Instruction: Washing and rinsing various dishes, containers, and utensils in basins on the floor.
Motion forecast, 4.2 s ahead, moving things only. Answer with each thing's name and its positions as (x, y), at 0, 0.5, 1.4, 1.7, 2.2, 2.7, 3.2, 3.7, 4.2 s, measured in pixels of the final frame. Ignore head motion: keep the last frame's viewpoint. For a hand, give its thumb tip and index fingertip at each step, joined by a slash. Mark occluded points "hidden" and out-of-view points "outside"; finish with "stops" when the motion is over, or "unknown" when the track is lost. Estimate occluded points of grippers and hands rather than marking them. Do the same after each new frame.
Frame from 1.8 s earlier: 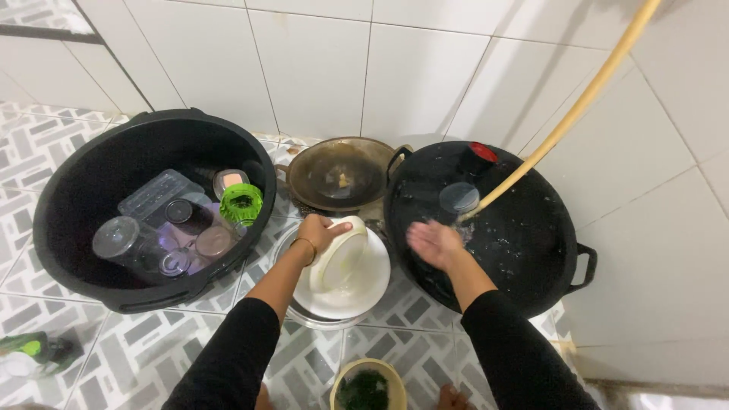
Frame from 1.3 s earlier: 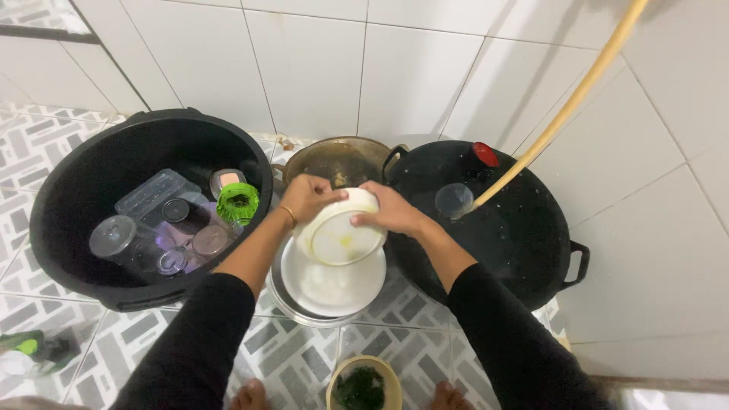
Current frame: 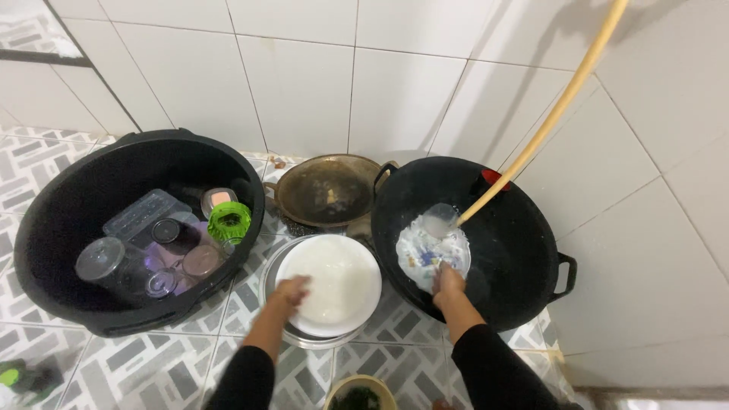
large white deep plate: (329, 285) (322, 281) (324, 287) (315, 267) (320, 241) (348, 216) (438, 226) (455, 240) (451, 234)
left hand: (313, 282)/(308, 287) (348, 337)/(354, 306) (355, 301)/(358, 287) (347, 251)/(343, 249) (319, 198)/(320, 199) (364, 170)/(348, 171) (410, 221)/(392, 212) (408, 248)/(423, 263) (407, 249)/(425, 266)
right hand: (443, 261)/(438, 263) (405, 240)/(403, 238) (442, 258)/(441, 262) (410, 233)/(392, 234) (432, 233)/(425, 234) (385, 174)/(388, 155) (428, 251)/(423, 244) (442, 272)/(447, 259) (440, 262)/(454, 242)

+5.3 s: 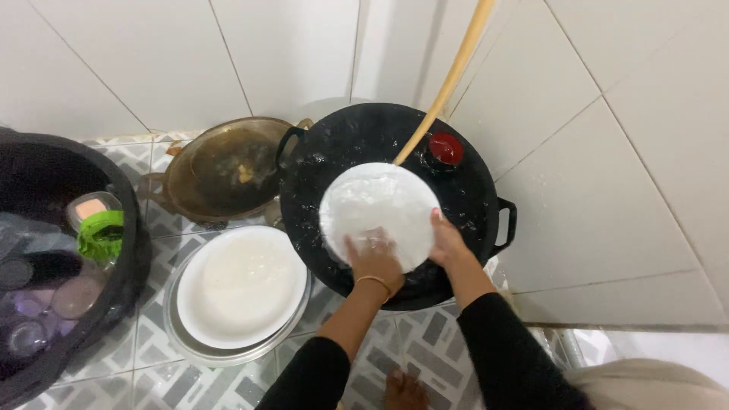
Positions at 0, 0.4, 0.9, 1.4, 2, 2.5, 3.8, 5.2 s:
small white dish with blue pattern: (356, 245) (356, 245) (356, 245) (356, 245) (356, 245) (356, 245) (356, 245) (377, 247)
large white deep plate: (379, 216) (377, 231) (359, 238) (375, 228) (329, 170) (205, 175) outside outside
left hand: (390, 257)/(381, 237) (380, 230)/(362, 197) (367, 239)/(357, 204) (372, 277)/(381, 260) (272, 139)/(287, 146) (111, 228)/(130, 209) (156, 227)/(169, 214) (385, 250)/(366, 221)
right hand: (433, 211)/(420, 211) (431, 210)/(414, 211) (400, 236)/(397, 234) (413, 226)/(408, 231) (376, 210)/(376, 212) (247, 211)/(261, 191) (231, 214)/(223, 201) (410, 238)/(401, 255)

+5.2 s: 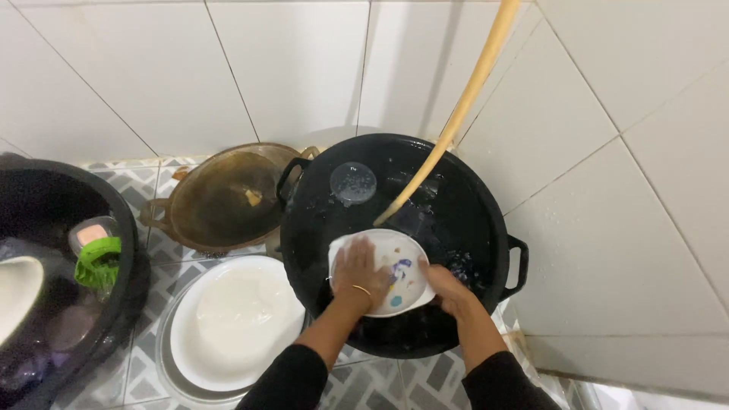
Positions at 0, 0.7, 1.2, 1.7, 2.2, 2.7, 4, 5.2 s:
small white dish with blue pattern: (383, 272) (354, 256) (316, 251) (114, 246) (13, 329) (31, 343) (44, 330) (44, 330)
small clear plastic cup: (412, 223) (412, 223) (412, 223) (412, 223) (412, 223) (412, 223) (360, 277) (114, 282)
left hand: (391, 275)/(370, 244) (378, 280)/(380, 258) (291, 210)/(292, 210) (123, 249)/(128, 237) (62, 341)/(41, 331) (107, 311)/(38, 341) (343, 251)/(360, 264) (140, 285)/(115, 292)
right hand: (416, 260)/(407, 278) (398, 244)/(375, 249) (311, 218)/(311, 212) (106, 273)/(109, 258) (100, 361)/(78, 326) (163, 288)/(148, 266) (374, 260)/(367, 271) (155, 284)/(167, 260)

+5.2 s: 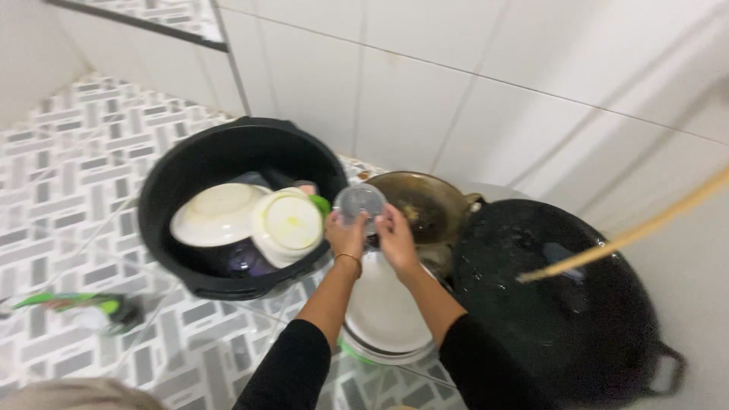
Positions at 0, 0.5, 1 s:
small clear plastic cup: (360, 205) (326, 179) (326, 179)
left hand: (367, 215)/(340, 213) (336, 210)/(314, 208) (485, 239)/(482, 235)
right hand: (379, 219)/(385, 208) (374, 212)/(384, 204) (533, 252)/(534, 247)

